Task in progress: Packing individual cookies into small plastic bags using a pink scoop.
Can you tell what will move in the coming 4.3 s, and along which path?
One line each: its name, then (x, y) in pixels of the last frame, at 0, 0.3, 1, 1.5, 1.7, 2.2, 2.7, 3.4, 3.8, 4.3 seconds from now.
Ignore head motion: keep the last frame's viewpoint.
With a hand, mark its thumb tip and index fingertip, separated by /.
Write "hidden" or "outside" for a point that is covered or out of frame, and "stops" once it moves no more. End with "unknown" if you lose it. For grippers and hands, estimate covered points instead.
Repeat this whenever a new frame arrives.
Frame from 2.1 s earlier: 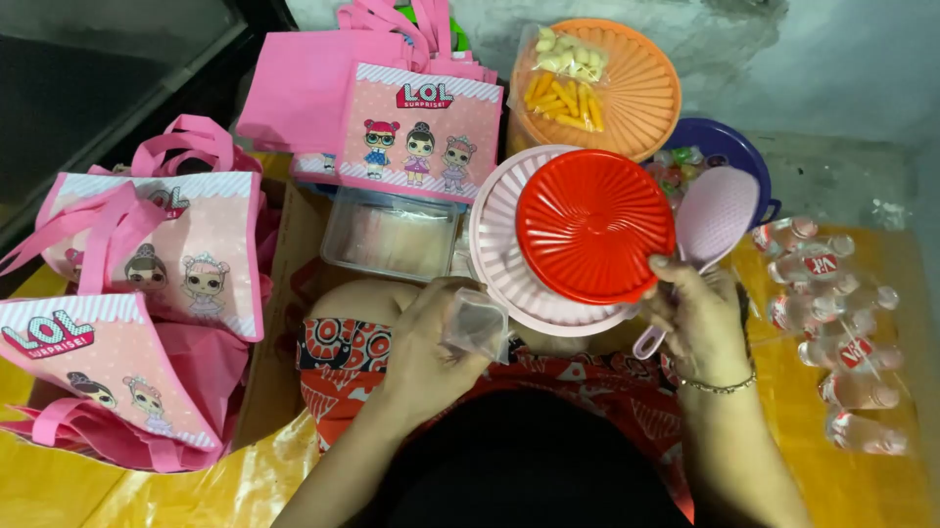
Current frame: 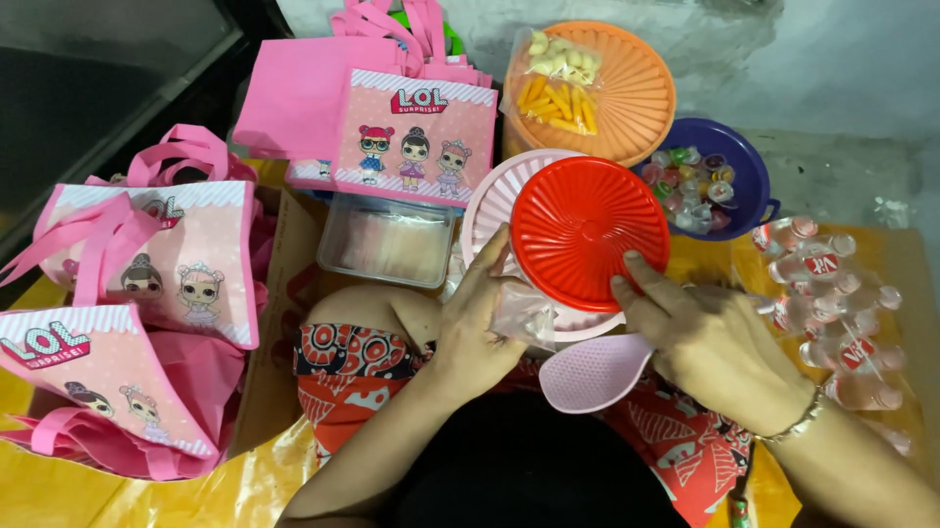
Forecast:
pink plastic scoop: (614, 367) (768, 309) (675, 207) (706, 201) (726, 194) (584, 230) (587, 243) (605, 251) (616, 255) (603, 266)
red ribbed lid: (589, 233) (671, 200) (614, 185) (607, 193) stops
clear round cookie container: (589, 264) (596, 251) (579, 255) (579, 251) (579, 251) (574, 260) (575, 258) (605, 283) stops
small clear zip bag: (521, 312) (522, 319) (525, 335) (480, 334) (490, 336) (521, 345) (476, 267) (536, 302) (538, 307) (546, 316)
left hand: (539, 308)/(529, 278) (541, 313)/(527, 286) (528, 310)/(521, 311) (510, 328)/(487, 309) (515, 329)/(493, 304) (531, 327)/(520, 310) (540, 269)/(500, 266) (558, 297)/(541, 273) (560, 300)/(544, 274) (569, 304)/(553, 274)
right hand: (659, 334)/(621, 282) (757, 229)/(784, 214) (642, 222)/(655, 229) (709, 221)/(717, 206) (750, 212)/(742, 199) (613, 234)/(611, 242) (606, 240)/(614, 249) (622, 257)/(627, 252) (636, 266)/(631, 245) (628, 272)/(617, 257)

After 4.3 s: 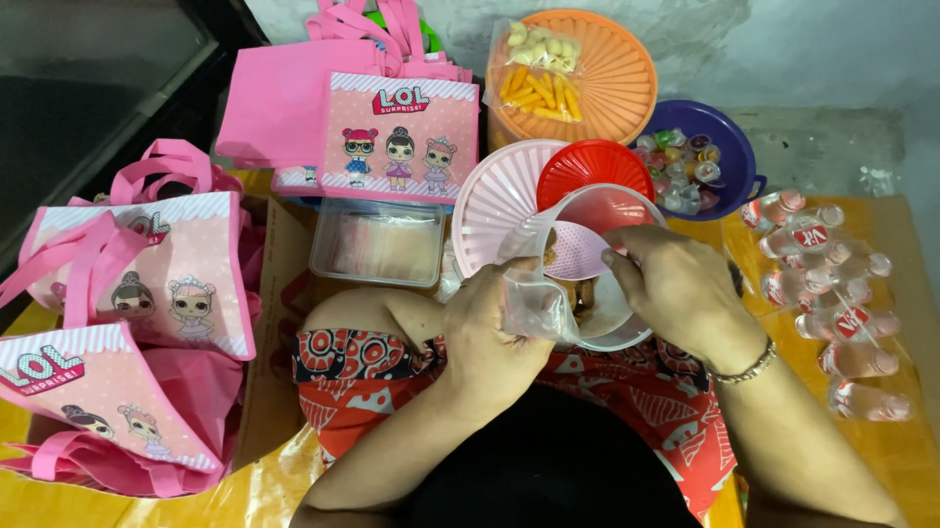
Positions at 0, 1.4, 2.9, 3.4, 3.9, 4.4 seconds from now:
pink plastic scoop: (593, 254) (683, 276) (568, 308) (578, 293) (579, 286) (576, 296)
clear round cookie container: (596, 270) (577, 244) (543, 250) stops
small clear zip bag: (538, 305) (519, 292) (530, 336) (539, 323) (549, 313) (545, 317)
pair of round brown cookies: hidden (617, 281) (519, 327) (535, 327) (530, 327) (539, 329)
left hand: (560, 292)/(542, 263) (525, 323)/(497, 274) (543, 351)/(551, 268) (501, 356)/(518, 278) (513, 367)/(530, 317) (521, 356)/(524, 320)
right hand: (618, 258)/(607, 244) (729, 278)/(692, 236) (578, 301)/(543, 251) (592, 284)/(583, 266) (596, 273)/(626, 253) (615, 288)/(625, 289)

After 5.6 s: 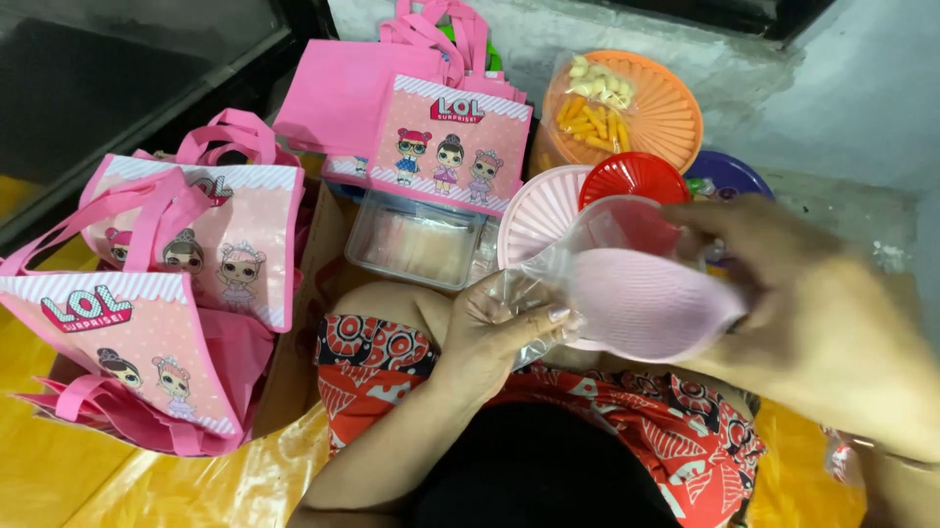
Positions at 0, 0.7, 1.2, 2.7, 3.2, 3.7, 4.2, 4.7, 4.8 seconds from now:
pink plastic scoop: (668, 305) (668, 276) (667, 266) (649, 288) (700, 240) (653, 252) (634, 263) stops
small clear zip bag: (540, 301) (575, 267) (571, 263) (550, 271) (508, 240) (543, 246) (551, 248) stops
pair of round brown cookies: (517, 299) (518, 295) (522, 283) (516, 299) (484, 275) (508, 269) stops
left hand: (564, 317)/(558, 291) (552, 318)/(543, 304) (530, 306)/(527, 275) (528, 304)/(532, 295) (478, 287)/(475, 284) (502, 269)/(521, 243) (504, 268)/(521, 245) (502, 270)/(519, 250) (501, 271)/(517, 251)
right hand: (649, 353)/(661, 216) (651, 282)/(642, 264) (668, 285)/(661, 280) (638, 302)/(639, 303) (737, 262)/(727, 226) (678, 262)/(679, 258) (649, 271)/(636, 248) (666, 276)/(663, 276) (677, 280)/(667, 278)

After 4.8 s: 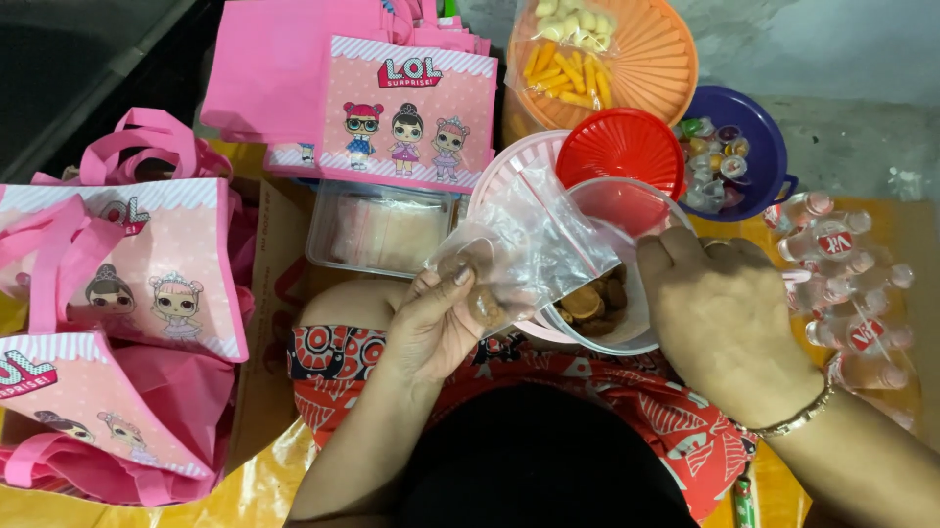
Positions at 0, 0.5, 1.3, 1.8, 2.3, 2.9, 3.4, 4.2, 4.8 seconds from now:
pink plastic scoop: (624, 249) (626, 251) (623, 260) (650, 262) (727, 267) (732, 212) (657, 235) (580, 246) (671, 269)
small clear zip bag: (526, 249) (526, 254) (540, 263) (543, 264) (495, 267) (559, 304) (579, 314) (580, 326) (591, 310)
pair of round brown cookies: (479, 282) (481, 288) (485, 295) (491, 296) (446, 293) (494, 332) (534, 338) hidden hidden
round brown cookie: hidden hidden hidden hidden (654, 266) (683, 179) (619, 213) (546, 228) (628, 249)
left hand: (468, 280)/(485, 254) (472, 280)/(491, 255) (485, 287)/(501, 262) (488, 290)/(506, 265) (470, 302)/(462, 269) (502, 312)/(514, 277) (539, 323)/(536, 273) (638, 384)/(538, 253) (619, 344)/(566, 266)
right hand: (672, 269)/(661, 267) (642, 266)/(647, 275) (643, 265)/(646, 259) (687, 273)/(672, 254) (786, 289)/(761, 255) (728, 271)/(745, 249) (661, 303)/(699, 291) (596, 307)/(623, 280) (694, 338)/(700, 299)

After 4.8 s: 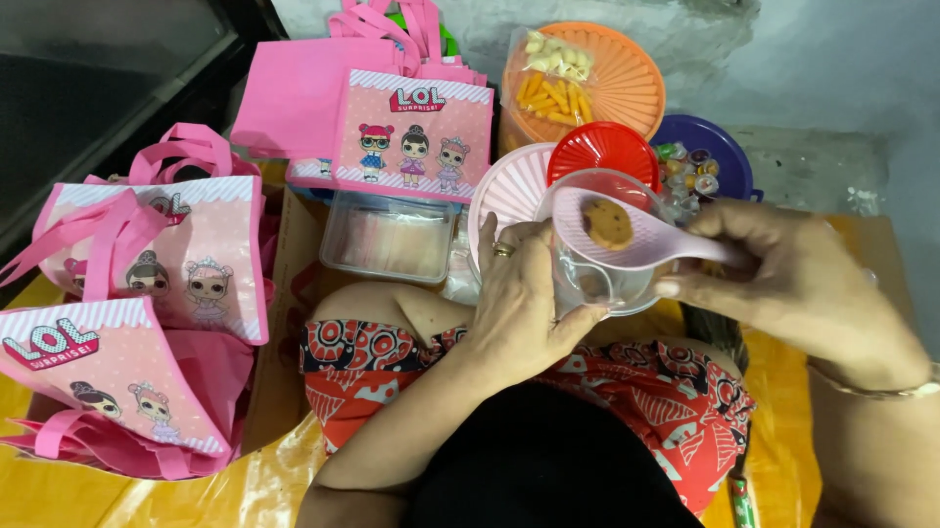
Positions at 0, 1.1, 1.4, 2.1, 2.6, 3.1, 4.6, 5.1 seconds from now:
pink plastic scoop: (643, 238) (668, 280) (650, 285) (631, 272) (621, 261) (593, 243) (556, 212) (588, 188)
small clear zip bag: (579, 279) (588, 307) (591, 306) (597, 279) (562, 271) (539, 306) (583, 281) (592, 272)
pair of round brown cookies: hidden hidden hidden hidden hidden (522, 336) (591, 298) (599, 302)
round brown cookie: (607, 223) (619, 286) (605, 294) (584, 282) (565, 272) (541, 254) (553, 281) (559, 260)
left hand: (603, 307)/(556, 241) (600, 338)/(581, 249) (606, 339)/(589, 256) (622, 333)/(597, 253) (558, 293)/(572, 197) (552, 286)/(561, 271) (565, 265)/(567, 197) (583, 293)/(588, 254)
right hand: (666, 294)/(669, 262) (706, 284)/(704, 275) (680, 288)/(679, 284) (655, 275)/(651, 275) (663, 255)/(638, 238) (623, 235)/(618, 218) (604, 238)/(605, 204) (640, 212)/(630, 192)

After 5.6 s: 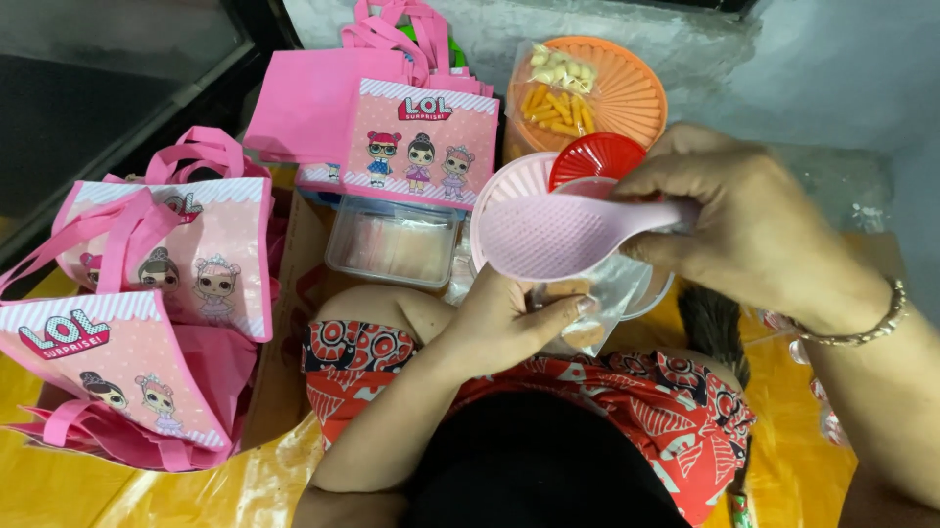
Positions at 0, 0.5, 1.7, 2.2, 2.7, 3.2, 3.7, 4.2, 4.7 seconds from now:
pink plastic scoop: (582, 230) (595, 243) (571, 233) (563, 234) (525, 200) (528, 188) (533, 228) (558, 181) (648, 209)
small clear zip bag: (593, 305) (589, 316) (566, 299) (525, 286) (529, 255) (514, 252) (518, 270) (503, 242) (472, 237)
pair of round brown cookies: (580, 331) (571, 346) (546, 322) (509, 305) (494, 280) (490, 263) (498, 287) (470, 259) (440, 259)
round brown cookie: (567, 289) (559, 299) hidden hidden hidden (479, 256) (477, 244) (475, 232) (439, 234)
left hand: (584, 302)/(597, 278) (579, 306)/(594, 297) (549, 284)/(568, 279) (494, 267)/(506, 233) (501, 275)/(501, 260) (504, 284)/(503, 263) (502, 261)/(510, 248) (488, 262)/(486, 223) (452, 262)/(462, 251)
right hand: (632, 247)/(615, 202) (651, 261)/(646, 253) (611, 244)/(612, 243) (607, 248)/(606, 245) (558, 223)/(562, 220) (556, 224)/(571, 222) (565, 258)/(552, 240) (592, 221)/(584, 199) (683, 218)/(679, 209)

